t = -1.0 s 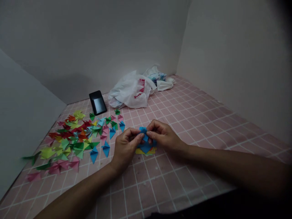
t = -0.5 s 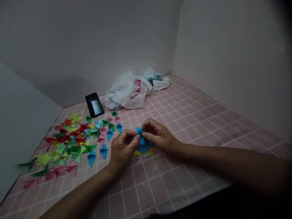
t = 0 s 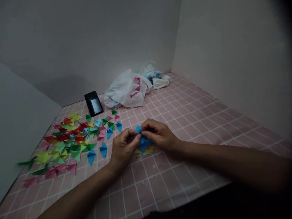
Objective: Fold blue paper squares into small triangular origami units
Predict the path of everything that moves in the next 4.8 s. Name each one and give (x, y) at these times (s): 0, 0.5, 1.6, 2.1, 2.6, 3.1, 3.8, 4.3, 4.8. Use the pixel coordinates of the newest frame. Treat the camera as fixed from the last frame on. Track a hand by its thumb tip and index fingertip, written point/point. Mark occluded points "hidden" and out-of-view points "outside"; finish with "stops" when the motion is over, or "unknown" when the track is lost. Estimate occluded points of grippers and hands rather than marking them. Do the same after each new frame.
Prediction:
left hand: (141, 136)/(139, 137) (140, 135)/(138, 133) (139, 135)/(139, 136) (137, 132)/(134, 132) (138, 133)/(136, 135) (137, 133)/(136, 134) stops
right hand: (142, 134)/(143, 135) (144, 130)/(146, 132) (144, 129)/(146, 132) (143, 132)/(142, 129) (143, 132)/(142, 129) (143, 132)/(144, 131) (145, 134)/(145, 134) (143, 136)/(141, 133) (143, 135)/(145, 137)

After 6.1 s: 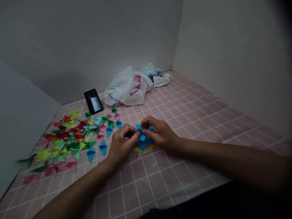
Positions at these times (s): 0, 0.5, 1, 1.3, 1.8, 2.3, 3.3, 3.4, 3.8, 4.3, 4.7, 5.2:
left hand: (139, 133)/(137, 137) (138, 134)/(138, 136) (139, 135)/(138, 133) (138, 135)/(138, 131) (138, 134)/(139, 132) (136, 132)/(136, 130) (139, 133)/(139, 135) (137, 132)/(139, 136) (137, 131)/(138, 132) (137, 132)/(138, 134) stops
right hand: (143, 131)/(143, 130) (144, 132)/(144, 133) (144, 131)/(145, 133) (145, 129)/(146, 130) (146, 128)/(147, 130) (144, 127)/(144, 131) (145, 131)/(145, 135) (144, 131)/(145, 135) (144, 131)/(145, 135) (144, 131)/(145, 134) (144, 132)/(147, 137) (144, 132)/(146, 137)

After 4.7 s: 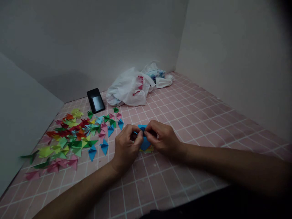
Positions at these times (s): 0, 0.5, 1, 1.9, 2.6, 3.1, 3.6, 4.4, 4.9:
right hand: (146, 132)/(149, 137) (146, 132)/(148, 137) (146, 132)/(145, 136) (146, 131)/(147, 134) (146, 132)/(145, 137) (146, 133)/(146, 136) (145, 132)/(147, 136) (146, 133)/(145, 134) (147, 128)/(147, 130)

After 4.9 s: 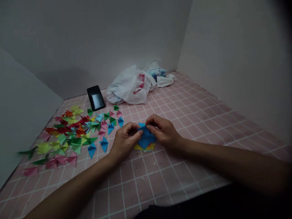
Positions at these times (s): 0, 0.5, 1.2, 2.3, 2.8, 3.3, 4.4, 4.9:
left hand: (142, 132)/(140, 131) (142, 130)/(138, 133) (138, 129)/(139, 130) (141, 133)/(141, 136) (140, 132)/(140, 129) (140, 131)/(139, 130) (140, 128)/(137, 126) (140, 127)/(137, 125)
right hand: (148, 126)/(147, 128) (146, 129)/(146, 130) (147, 128)/(145, 123) (145, 128)/(145, 129) (146, 129)/(146, 130) (146, 128)/(147, 127) (143, 133)/(143, 130) (144, 132)/(143, 130)

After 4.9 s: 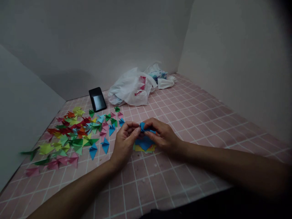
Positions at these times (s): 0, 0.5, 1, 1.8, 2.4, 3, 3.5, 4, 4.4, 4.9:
left hand: (141, 128)/(138, 127) (143, 132)/(137, 127) (143, 134)/(139, 126) (144, 133)/(143, 129) (144, 132)/(142, 132) (144, 132)/(140, 134) (142, 132)/(137, 128) (141, 132)/(140, 130) (141, 129)/(139, 128) (141, 128)/(137, 126)
right hand: (146, 133)/(144, 131) (147, 131)/(146, 133) (147, 131)/(148, 134) (148, 131)/(148, 135) (148, 131)/(147, 136) (148, 134)/(145, 138) (147, 135)/(145, 140) (147, 134)/(144, 139) stops

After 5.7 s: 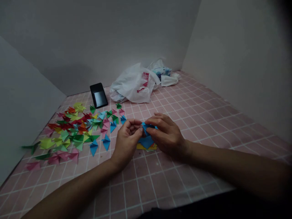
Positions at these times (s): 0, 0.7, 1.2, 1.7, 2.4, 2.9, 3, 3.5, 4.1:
right hand: (150, 132)/(145, 135) (149, 133)/(145, 136) (147, 134)/(145, 137) (148, 133)/(145, 136) (148, 128)/(148, 127) stops

